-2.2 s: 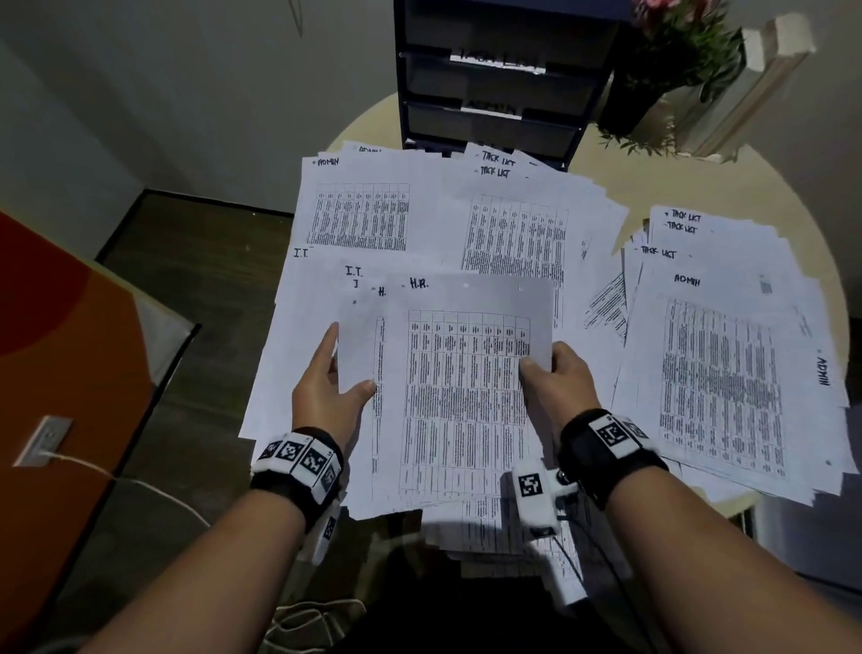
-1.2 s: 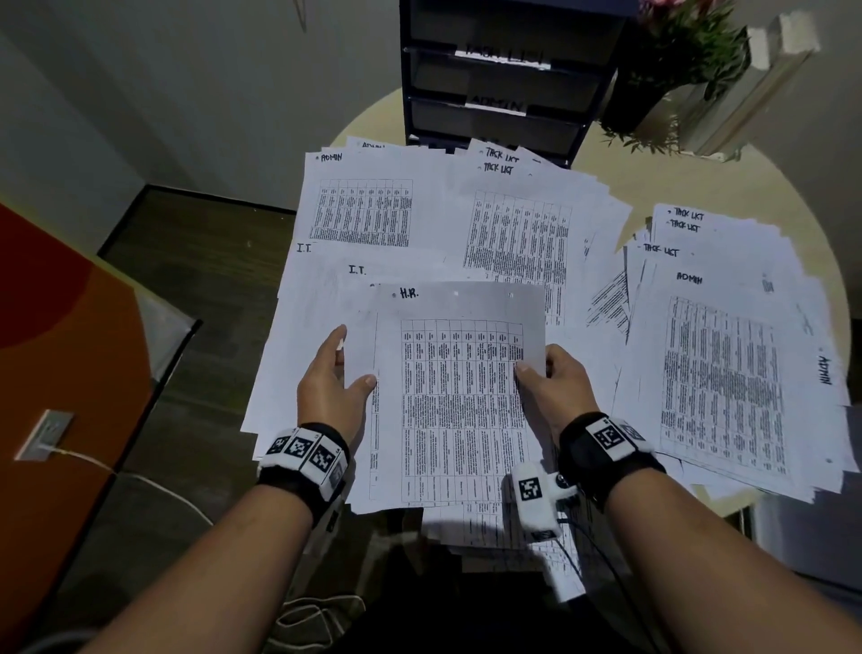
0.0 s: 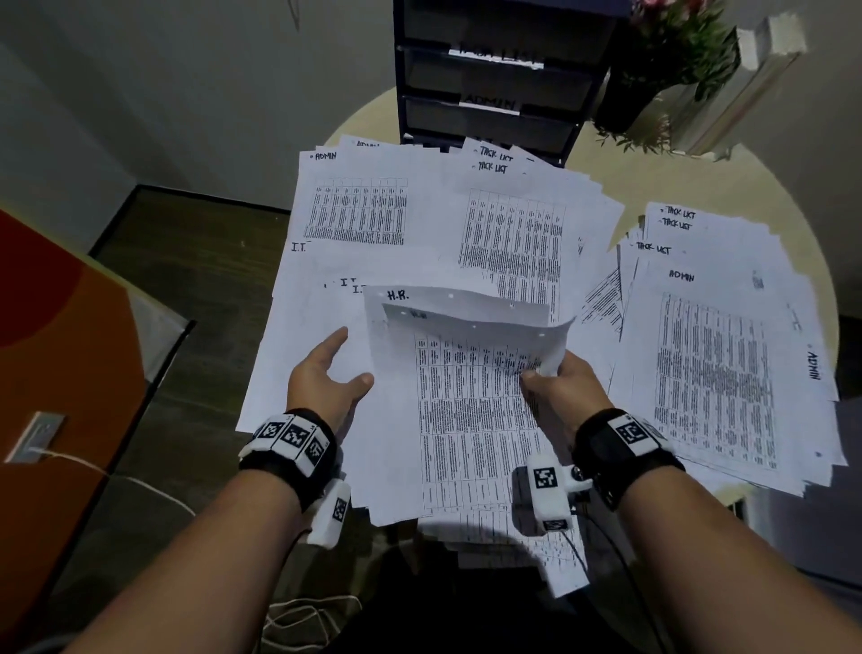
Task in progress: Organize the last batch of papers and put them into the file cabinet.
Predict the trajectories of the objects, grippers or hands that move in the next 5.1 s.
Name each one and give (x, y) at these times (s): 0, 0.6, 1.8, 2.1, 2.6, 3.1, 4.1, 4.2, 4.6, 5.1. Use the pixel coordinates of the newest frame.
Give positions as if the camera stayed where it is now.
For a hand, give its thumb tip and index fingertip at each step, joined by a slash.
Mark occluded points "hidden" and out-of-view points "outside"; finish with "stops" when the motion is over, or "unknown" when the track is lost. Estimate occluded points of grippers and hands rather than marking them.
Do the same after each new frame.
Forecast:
H.R. sheets: (471, 411) (467, 415) (519, 433) (517, 482) stops
stack of I.T. sheets: (357, 378) (365, 393) (373, 310) (320, 178) (455, 386) (375, 331) (424, 418) (423, 415) (415, 356) (393, 364)
left hand: (368, 377)/(346, 328) (368, 368)/(354, 369) (314, 310)/(311, 290) (235, 226)/(239, 217) (374, 345)/(370, 351) (309, 305)/(290, 320) (320, 398)/(280, 354) (321, 402)/(284, 357) (330, 402)/(313, 367) (338, 359)/(304, 295)
right hand: (527, 377)/(524, 358) (518, 383)/(518, 364) (590, 412)/(598, 383) (552, 368)/(572, 325) (572, 373)/(577, 386) (524, 368)/(562, 316) (520, 402)/(515, 383) (523, 401)/(520, 380) (514, 404)/(514, 392) (469, 348)/(479, 308)

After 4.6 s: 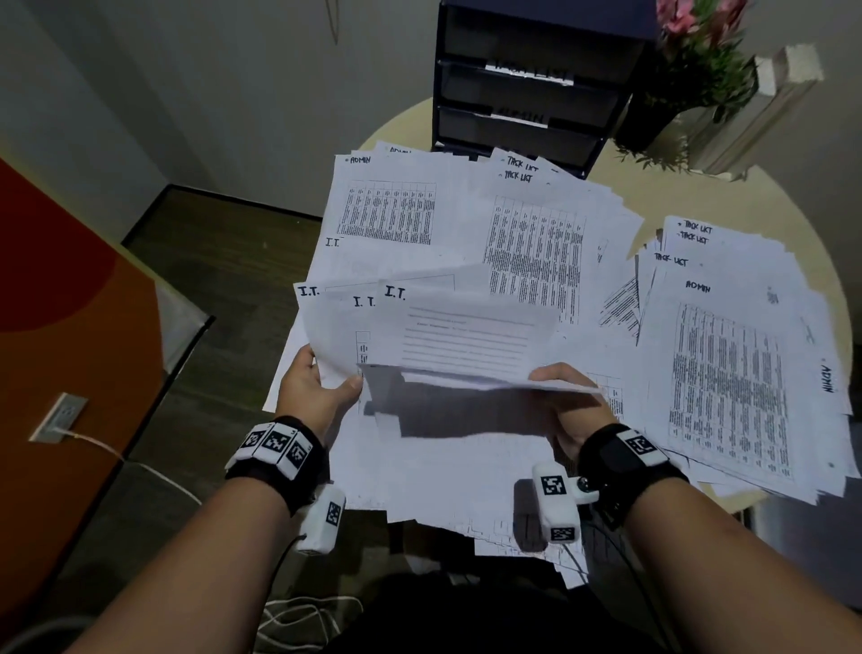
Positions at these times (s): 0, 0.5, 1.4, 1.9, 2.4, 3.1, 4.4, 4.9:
stack of I.T. sheets: (438, 351) (416, 357) (350, 335) (338, 335) stops
stack of ADMIN sheets: (730, 384) (730, 384) (730, 384) (727, 381) (764, 408) (726, 386) (631, 314) (538, 366)
left hand: (358, 387)/(343, 353) (369, 345)/(341, 284) (425, 326)/(417, 285) (672, 326)/(641, 296) (722, 364)/(703, 321) (669, 339)/(663, 317) (561, 313)/(560, 279) (454, 357)/(453, 329)
right hand: (534, 399)/(535, 386) (493, 342)/(504, 305) (567, 382)/(556, 364) (834, 374)/(824, 386) outside (805, 370)/(812, 366) (709, 308)/(714, 314) (627, 362)/(620, 359)

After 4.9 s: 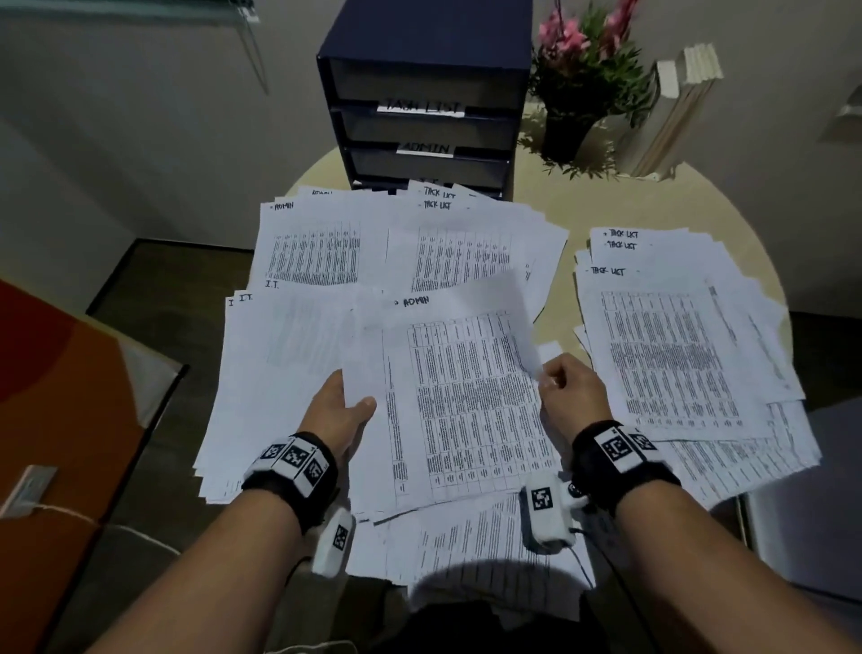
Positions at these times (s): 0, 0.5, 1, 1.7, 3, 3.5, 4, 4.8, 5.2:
stack of ADMIN sheets: (465, 398) (447, 407) (467, 409) (523, 395) (653, 432) (616, 408) (609, 404) (603, 440) (604, 422)
left hand: (375, 401)/(374, 371) (376, 413)/(366, 372) (371, 381)/(368, 365) (451, 347)/(430, 317) (569, 379)/(563, 370) (526, 351)/(523, 353) (492, 345)/(491, 340) (481, 354)/(455, 339) (462, 344)/(457, 339)
right hand: (554, 384)/(545, 382) (526, 396)/(527, 382) (550, 353)/(552, 360) (597, 348)/(605, 342) (716, 403)/(727, 391) (681, 393)/(684, 377) (683, 396)/(690, 372) (650, 400)/(647, 373) (658, 378)/(662, 351)

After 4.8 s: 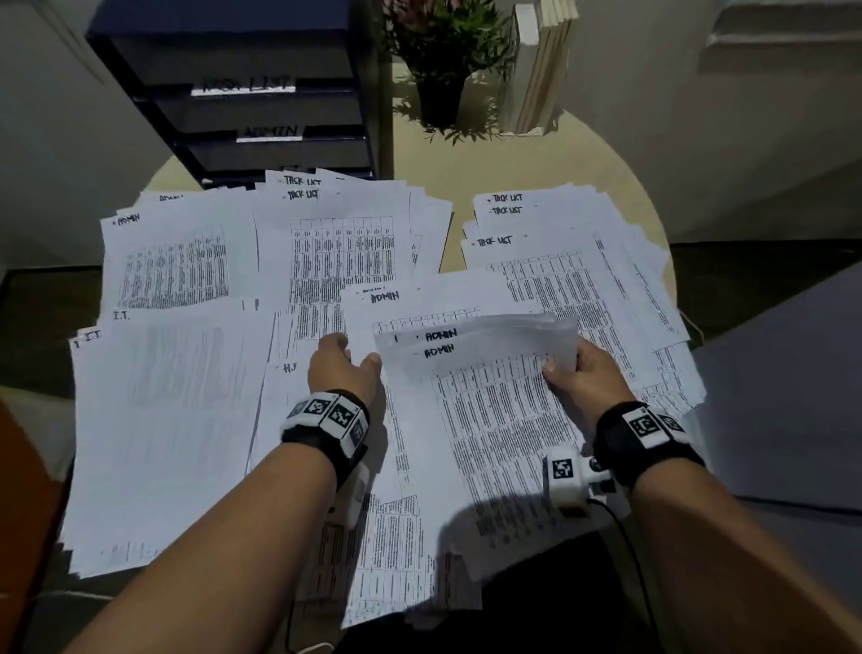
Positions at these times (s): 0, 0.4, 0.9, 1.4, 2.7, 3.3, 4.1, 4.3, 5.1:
stack of I.T. sheets: (168, 425) (168, 425) (168, 425) (168, 425) (168, 425) (168, 425) (164, 434) (95, 424) (45, 402)
stack of ADMIN sheets: (492, 425) (488, 408) (461, 419) (465, 410) (456, 385) (307, 289) (285, 336) (289, 321) (203, 294)
left hand: (371, 353)/(344, 340) (346, 347)/(341, 342) (326, 357)/(328, 360) (351, 340)/(348, 368) (315, 326)/(369, 334) (216, 362)/(219, 346) (95, 455)/(95, 441) outside outside
right hand: (542, 370)/(537, 344) (546, 348)/(547, 319) (510, 350)/(507, 325) (529, 348)/(530, 319) (525, 317)/(522, 286) (370, 342)/(371, 329) (353, 360)/(354, 360) (357, 348)/(356, 351) (253, 345)/(238, 313)

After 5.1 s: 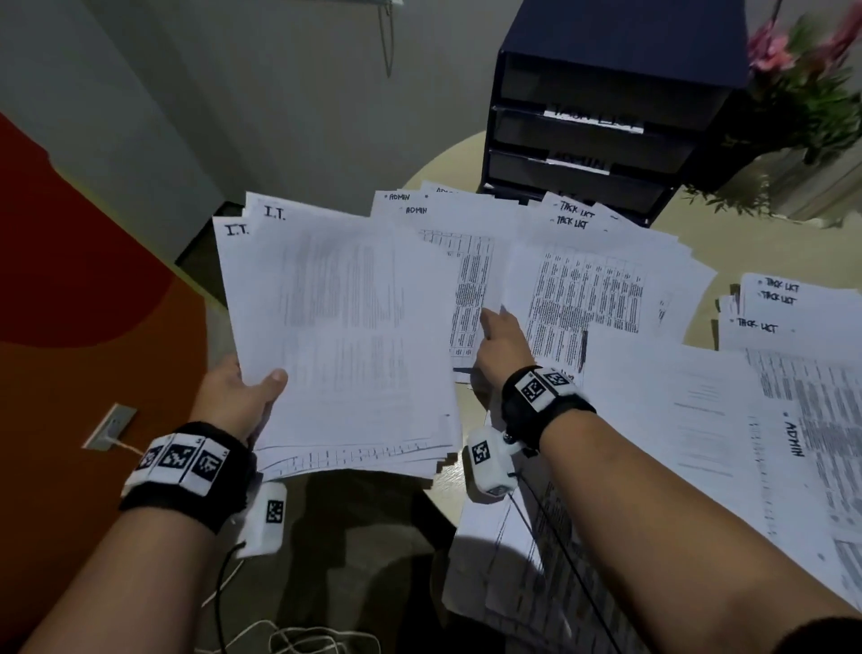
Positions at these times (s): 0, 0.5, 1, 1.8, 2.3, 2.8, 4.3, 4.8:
stack of I.T. sheets: (343, 337) (434, 382) (457, 375) stops
stack of ADMIN sheets: (451, 283) (458, 245) stops
few I.T. sheets with faint text: (680, 425) (680, 425) (680, 425) (666, 424) (726, 389) (645, 336) (586, 391) (641, 458)
single ADMIN sheet: (788, 452) (788, 452) (788, 452) (788, 452) (788, 452) (788, 452) (788, 452) (738, 424)
left hand: (283, 370)/(274, 350) (377, 398)/(349, 356) (569, 429)/(570, 426) (618, 403)/(602, 399) (672, 379)/(705, 295) (578, 358)/(562, 353) (526, 381)/(523, 366) (612, 394)/(625, 413)
right hand: (495, 346)/(482, 311) (663, 364)/(647, 346) (826, 500)/(800, 476) (771, 469)/(776, 461) outside/(855, 392) (771, 405)/(787, 382) (749, 462)/(778, 448) outside

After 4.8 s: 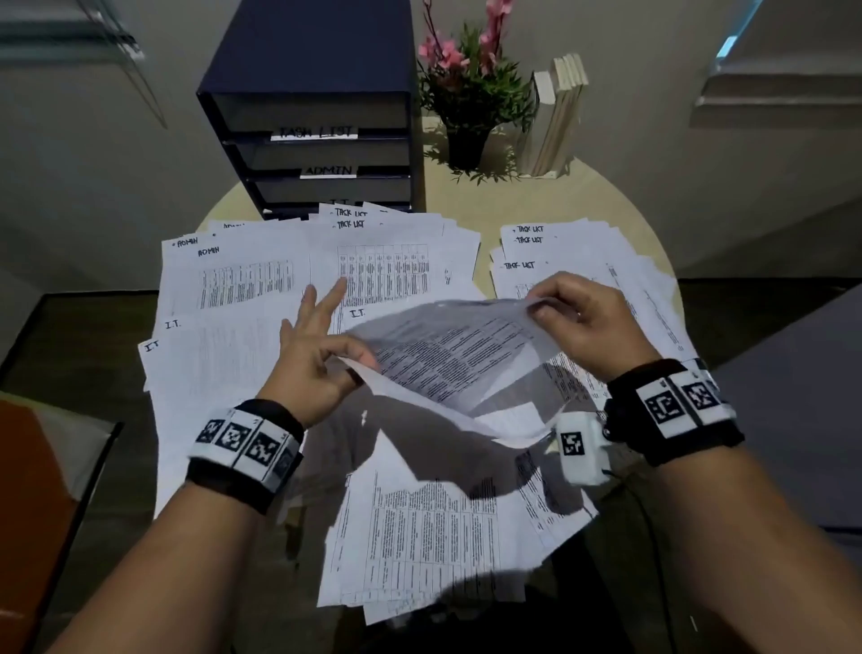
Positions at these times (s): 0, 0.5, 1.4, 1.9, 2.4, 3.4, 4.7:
few I.T. sheets with faint text: (424, 405) (359, 354) (296, 342) (352, 383) (428, 387) (409, 319) (254, 399)
single ADMIN sheet: (451, 351) (548, 305) (537, 297) stops
left hand: (364, 361)/(375, 372) (275, 369)/(258, 363) (253, 388)/(253, 386) (307, 399)/(323, 404) (380, 394)/(382, 390) (325, 343)/(294, 314) (183, 428)/(143, 398)
right hand: (532, 310)/(526, 305) (632, 362)/(646, 349) (499, 403)/(525, 366) (487, 395)/(493, 376) (500, 366)/(511, 391) (462, 347)/(480, 308) (309, 414)/(313, 379)

